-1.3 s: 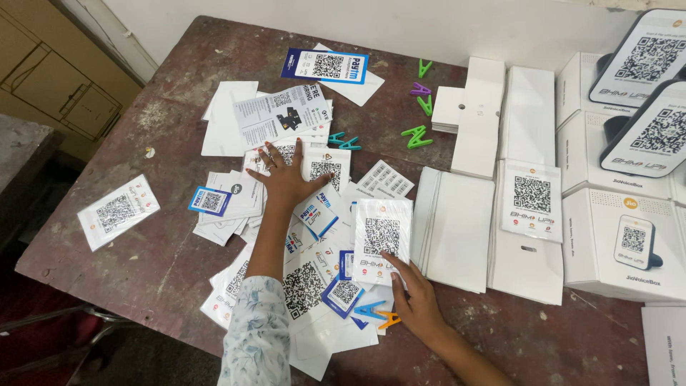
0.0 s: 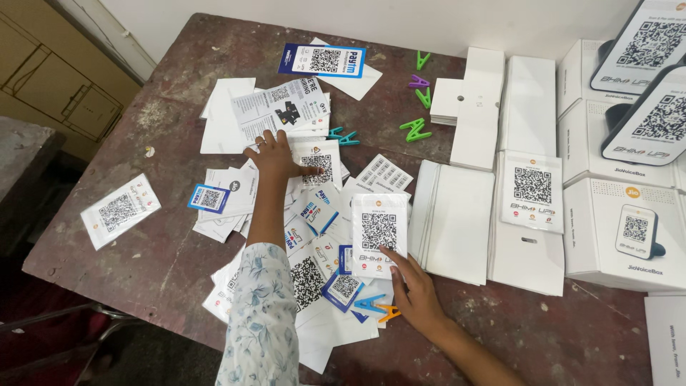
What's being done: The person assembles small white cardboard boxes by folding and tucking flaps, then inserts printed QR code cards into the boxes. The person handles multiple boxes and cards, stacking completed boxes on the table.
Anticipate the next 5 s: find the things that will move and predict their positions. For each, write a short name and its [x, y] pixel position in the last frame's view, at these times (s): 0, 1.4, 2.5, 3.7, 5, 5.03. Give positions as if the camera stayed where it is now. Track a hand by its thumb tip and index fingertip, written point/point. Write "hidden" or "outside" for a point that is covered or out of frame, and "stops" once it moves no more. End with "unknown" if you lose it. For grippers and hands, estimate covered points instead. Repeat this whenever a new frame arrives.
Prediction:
stack of BHIM UPI QR cards: [379, 235] [413, 234] [437, 225] [398, 234] [451, 314] [451, 316]
left hand: [321, 178]/[278, 134] [342, 210]/[341, 203] [350, 213]/[347, 200] [349, 205]/[368, 210] [412, 312]/[416, 290] [414, 311]/[417, 289]
right hand: [391, 269]/[381, 247] [423, 255]/[426, 241] [448, 250]/[444, 241] [426, 252]/[420, 253] [477, 328]/[517, 300] [474, 326]/[508, 296]

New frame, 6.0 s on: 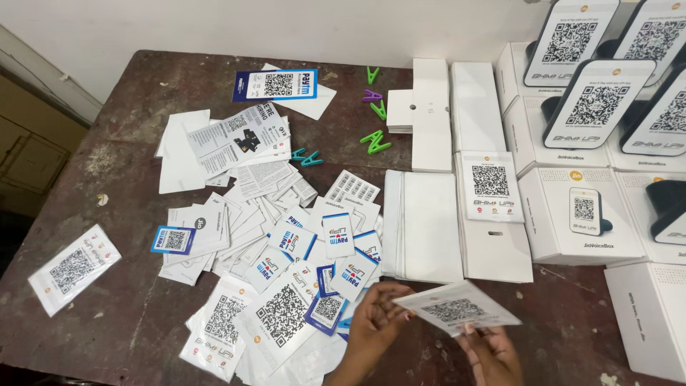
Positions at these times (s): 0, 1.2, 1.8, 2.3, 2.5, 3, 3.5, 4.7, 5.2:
stack of BHIM UPI QR cards: [456, 309] [465, 312] [458, 318] [458, 324] [463, 335] [435, 294] [477, 230] [475, 179] [482, 178]
left hand: [408, 318]/[405, 296] [417, 320]/[419, 311] [411, 321]/[418, 306] [412, 330]/[417, 311] [423, 354]/[427, 342] [415, 321]/[424, 318] [426, 328]/[437, 322] [431, 333]/[444, 330] [430, 333]/[443, 330]
right hand: [470, 330]/[469, 312] [464, 327]/[475, 301] [479, 323]/[478, 313] [495, 330]/[493, 314] [505, 327]/[499, 302] [457, 336]/[461, 314] [514, 269]/[519, 253] [467, 198]/[470, 187] [459, 192]/[460, 179]

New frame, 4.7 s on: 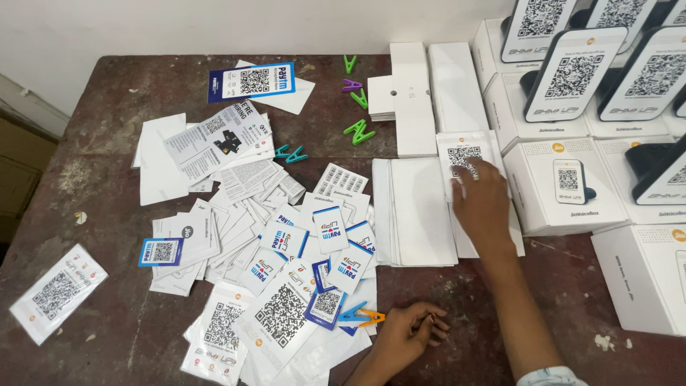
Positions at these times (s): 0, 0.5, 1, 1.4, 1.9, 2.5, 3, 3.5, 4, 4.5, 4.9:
bundle of sleeved BHIM UPI QR cards: [58, 294] [58, 294] [58, 294] [58, 294] [58, 294] [58, 294] [58, 294] [58, 294] [58, 294] [61, 269] [257, 179]
small blue Paytm QR sticker: [161, 252] [161, 252] [161, 252] [161, 252] [161, 252] [161, 252] [161, 252] [175, 232] [181, 232] stops
left hand: [433, 320]/[445, 316] [433, 320]/[444, 316] [432, 322]/[445, 316] [433, 320]/[445, 317] [433, 318]/[445, 314] [433, 320]/[446, 317] [257, 224]/[228, 213] [234, 211]/[202, 206] [134, 236]/[98, 241] [119, 252]/[116, 252] [275, 216]/[276, 197]
right hand: [459, 183]/[462, 173] [451, 178]/[451, 165] [449, 148]/[458, 135] [449, 146]/[462, 135] [470, 174]/[473, 165] [479, 218]/[480, 205] [372, 300]/[374, 279] [374, 299]/[373, 278] [369, 306]/[366, 283] stops

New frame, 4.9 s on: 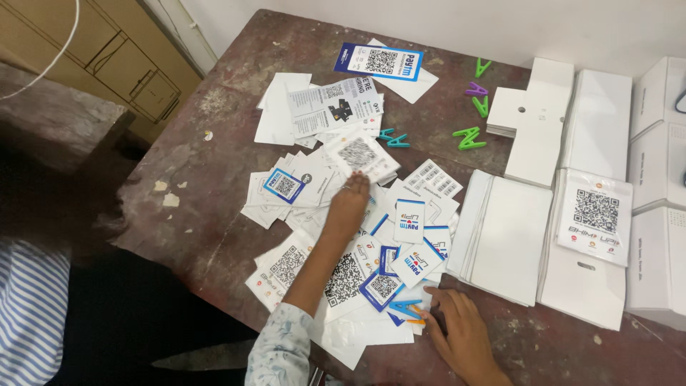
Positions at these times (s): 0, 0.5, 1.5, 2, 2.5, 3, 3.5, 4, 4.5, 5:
bundle of sleeved BHIM UPI QR cards: [361, 157] [402, 163] [410, 177] [448, 247] [445, 245] [444, 245] [446, 248] [443, 250] [443, 251] [490, 240]
printed hiring flyer: [333, 106] [333, 106] [333, 106] [333, 106] [344, 117] [368, 137] [394, 152] stops
plain white envelope: [275, 113] [275, 113] [275, 113] [275, 113] [290, 114] [301, 106] [309, 125] [314, 128] stops
left hand: [357, 196]/[363, 178] [393, 205]/[397, 195] [398, 217]/[403, 209] [380, 178]/[372, 153] [346, 149]/[317, 128] [320, 119]/[301, 116] [354, 142]/[333, 137] [368, 102]/[362, 88] [383, 187]/[384, 171] [394, 230]/[405, 225]
right hand: [424, 315]/[428, 289] [427, 313]/[430, 289] [429, 311]/[444, 278] [438, 307]/[447, 273] [435, 309]/[442, 276] [436, 310]/[442, 279] [436, 311]/[442, 284] [444, 308]/[438, 287] [453, 303]/[459, 275] [484, 289]/[524, 265]

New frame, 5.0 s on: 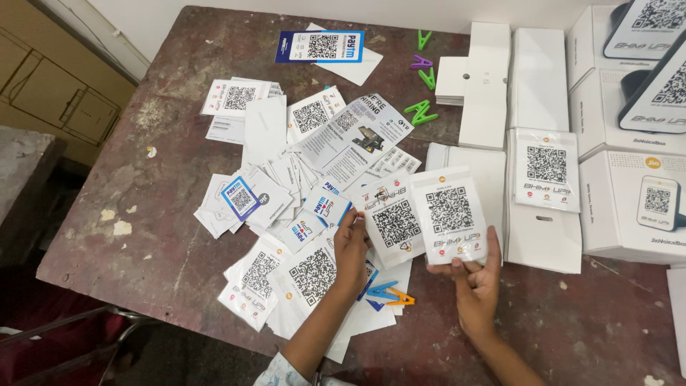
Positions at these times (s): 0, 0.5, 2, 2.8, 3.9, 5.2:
bundle of sleeved BHIM UPI QR cards: [450, 213] [394, 287] [406, 316] [409, 300] [406, 295] [481, 309]
single BHIM UPI QR card: [236, 98] [236, 98] [236, 98] [231, 100] [246, 49] hidden
white Jio QR card: [312, 115] [312, 115] [323, 88] hidden hidden hidden
left hand: [361, 217]/[371, 210] [375, 242]/[381, 237] [311, 107]/[309, 100] [259, 103]/[247, 100] [227, 66]/[233, 60] [436, 308]/[434, 283]
right hand: [455, 260]/[489, 229] [439, 286]/[445, 250] [424, 287]/[422, 284] [432, 275]/[444, 246] [432, 272]/[430, 265] [531, 307]/[532, 291]

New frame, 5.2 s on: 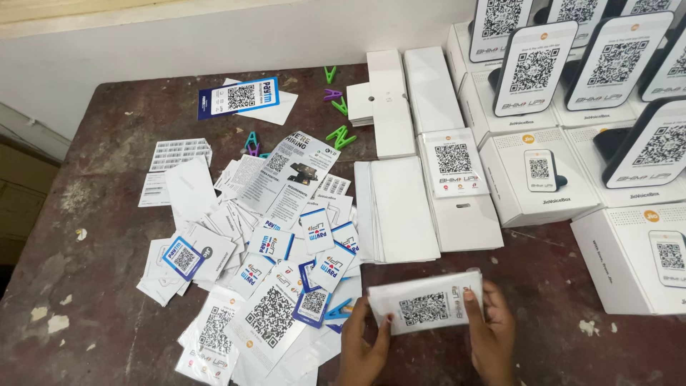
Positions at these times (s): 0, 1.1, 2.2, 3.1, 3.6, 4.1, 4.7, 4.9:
bundle of sleeved BHIM UPI QR cards: [427, 306] [439, 296] [431, 270] [447, 163] [447, 165] [451, 164] [458, 173] [458, 173]
left hand: [387, 316]/[380, 293] [385, 306]/[382, 293] [403, 292]/[405, 277] [434, 195]/[427, 185] [435, 203]/[425, 185] [426, 190]/[419, 175] [283, 122]/[257, 104] [281, 124]/[258, 106]
right hand: [468, 292]/[468, 277] [453, 303]/[451, 286] [452, 293]/[462, 274] [458, 188]/[471, 168] [466, 201]/[458, 179] [451, 199]/[450, 185] [363, 309]/[356, 302] [367, 313]/[363, 306]

